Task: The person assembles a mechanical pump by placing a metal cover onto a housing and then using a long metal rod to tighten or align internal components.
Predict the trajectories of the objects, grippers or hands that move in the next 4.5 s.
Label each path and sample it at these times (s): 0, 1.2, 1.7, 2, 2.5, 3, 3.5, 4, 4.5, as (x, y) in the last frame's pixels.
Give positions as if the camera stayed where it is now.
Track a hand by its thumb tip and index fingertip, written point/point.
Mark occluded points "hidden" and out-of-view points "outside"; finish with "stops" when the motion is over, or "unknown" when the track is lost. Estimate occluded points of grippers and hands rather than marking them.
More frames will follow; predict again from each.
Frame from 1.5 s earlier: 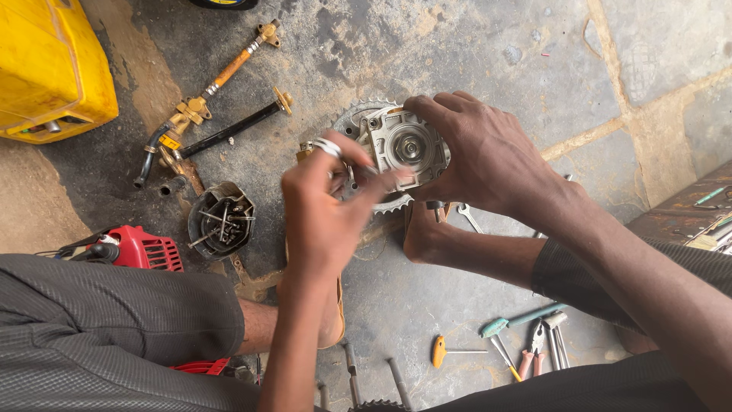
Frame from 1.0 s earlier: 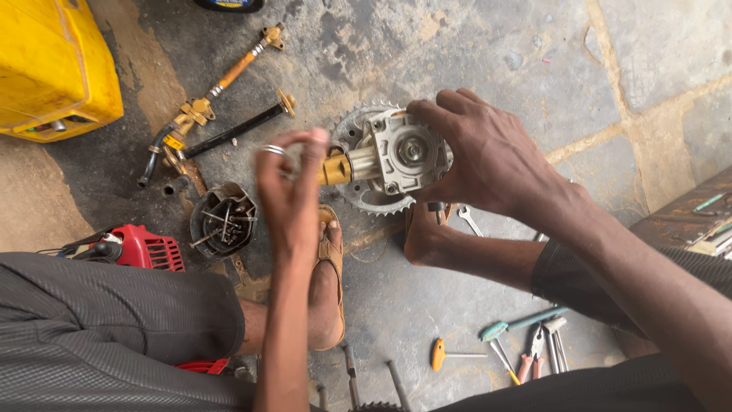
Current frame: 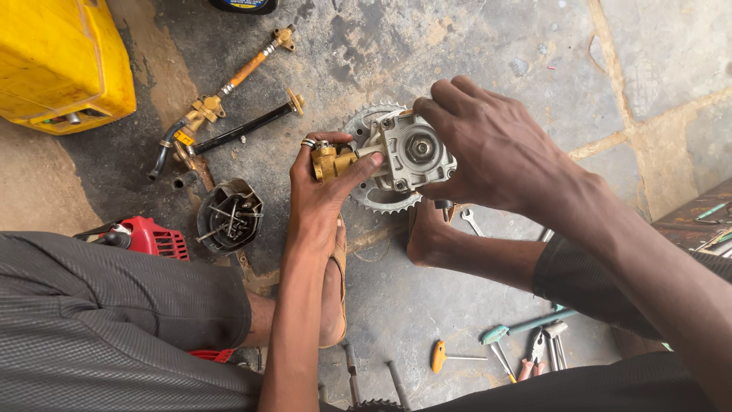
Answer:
square silver metal cover: (421, 148) (420, 147) (480, 62) (523, 46) (583, 48) (635, 100) (625, 104) (504, 68) (502, 43)
right hand: (424, 194)/(418, 107) (424, 184)/(418, 104) (494, 121)/(483, 47) (566, 73)/(503, 17) (730, 27)/(522, 37) outside/(551, 51) (701, 160)/(538, 50) (516, 159)/(486, 31) (501, 125)/(502, 20)

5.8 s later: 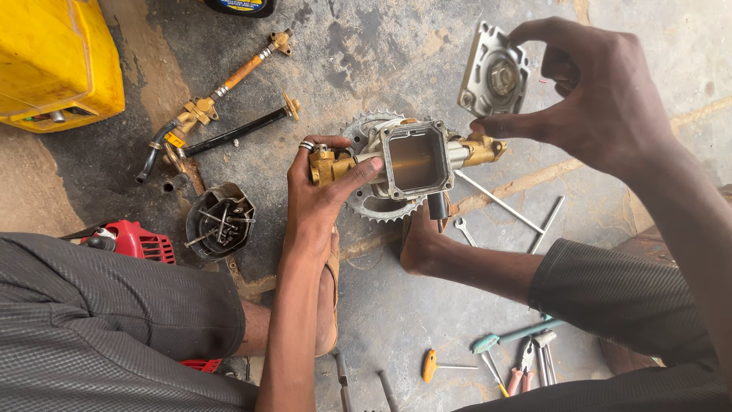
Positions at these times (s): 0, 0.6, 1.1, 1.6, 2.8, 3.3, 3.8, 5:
pump housing with brass fittings and sprocket: (400, 165) (395, 168) (384, 177) stops
square silver metal cover: (498, 76) (454, 131) (418, 162) stops
steel bolt: hidden hidden hidden hidden hidden (501, 102) (466, 107) hidden
right hand: (491, 126)/(518, 42) (450, 176)/(445, 94) (425, 201)/(416, 118) (425, 201)/(417, 118) (416, 181)/(431, 91) (481, 115)/(460, 103) (458, 119)/(445, 106) (427, 114)/(463, 127)

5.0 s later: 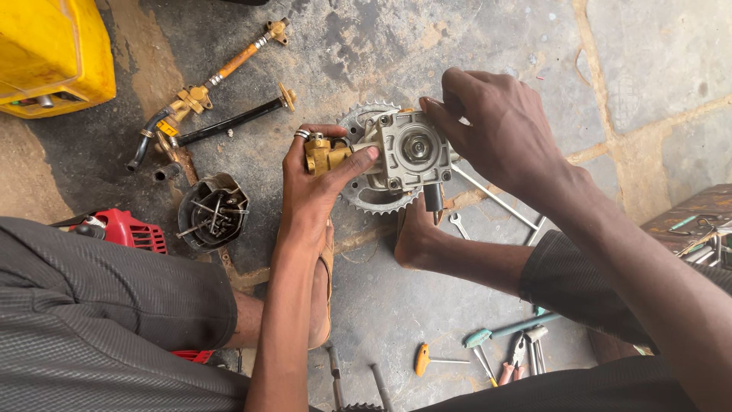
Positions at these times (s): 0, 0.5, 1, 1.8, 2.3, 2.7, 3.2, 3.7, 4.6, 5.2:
right hand: (425, 105)/(461, 120) (445, 114)/(451, 93) (435, 117)/(463, 126) (442, 113)/(457, 112) (438, 120)/(458, 102) (429, 111)/(455, 119) (443, 116)/(446, 103) (436, 111)/(462, 127) (459, 178)/(444, 168) (437, 166)/(460, 161)

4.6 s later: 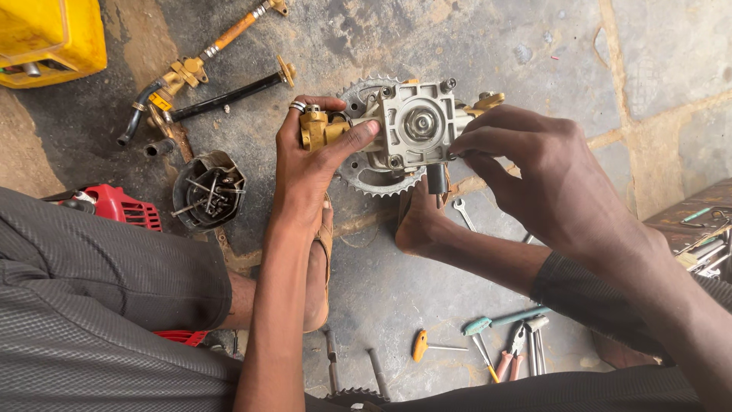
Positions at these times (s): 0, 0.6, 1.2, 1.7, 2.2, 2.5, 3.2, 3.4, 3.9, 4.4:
right hand: (468, 159)/(452, 148) (445, 146)/(468, 142) (442, 142)/(464, 153) (475, 162)/(450, 149) (467, 163)/(446, 147) (457, 161)/(455, 151) (481, 161)/(446, 144) (473, 155)/(450, 147) (465, 164)/(451, 139) (474, 160)/(446, 144)

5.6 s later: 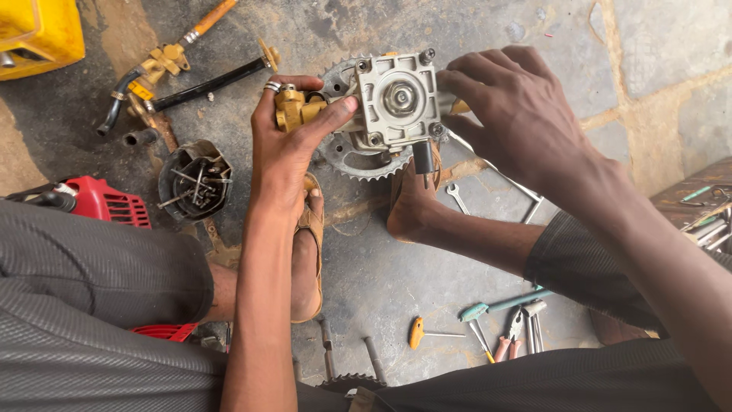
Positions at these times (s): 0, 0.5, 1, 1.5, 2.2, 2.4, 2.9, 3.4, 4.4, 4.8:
square silver metal cover: (399, 98) (398, 98) (403, 102) (402, 108) (396, 120) (395, 118) (393, 113) stops
steel bolt: (428, 55) (426, 55) (432, 61) (429, 67) (421, 76) (420, 75) (418, 69) stops
steel bolt: (436, 129) (435, 130) (440, 132) (438, 136) (430, 144) (429, 141) stops
steel bolt: hidden hidden (250, 131) (296, 115) (381, 86) (383, 84) (390, 78) (392, 71) (371, 73) (372, 75)
left hand: (353, 110)/(321, 90) (349, 113)/(319, 89) (214, 85)/(242, 87) (236, 95)/(227, 58) (387, 73)/(371, 55) (386, 77)/(374, 60) (384, 87)/(382, 76) (388, 80)/(383, 67) (379, 83)/(371, 37) (366, 79)/(366, 34)
right hand: (446, 120)/(441, 80) (442, 117)/(430, 87) (450, 121)/(444, 92) (450, 129)/(439, 91) (466, 126)/(440, 105) (462, 124)/(438, 100) (457, 120)/(435, 95) (448, 121)/(437, 99) (443, 122)/(431, 92) (444, 123)/(430, 90)

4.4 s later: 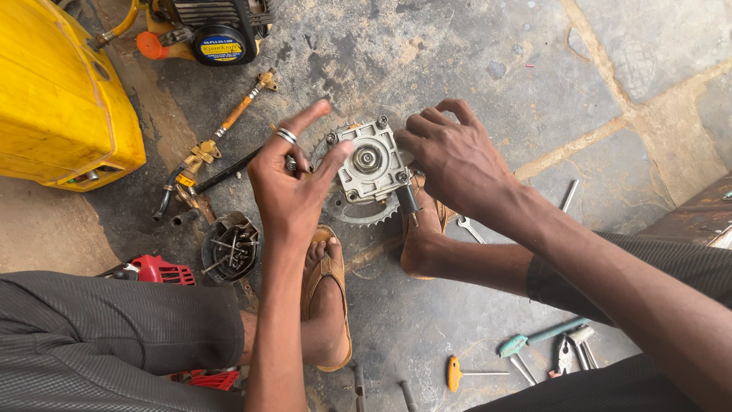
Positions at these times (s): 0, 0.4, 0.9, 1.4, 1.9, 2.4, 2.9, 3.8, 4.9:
left hand: (341, 145)/(325, 113) (328, 144)/(321, 111) (348, 135)/(320, 106) (342, 129)/(326, 108) (337, 130)/(331, 110) (333, 132)/(323, 119) (332, 139)/(321, 138) (326, 135)/(318, 124) (328, 146)/(315, 124)

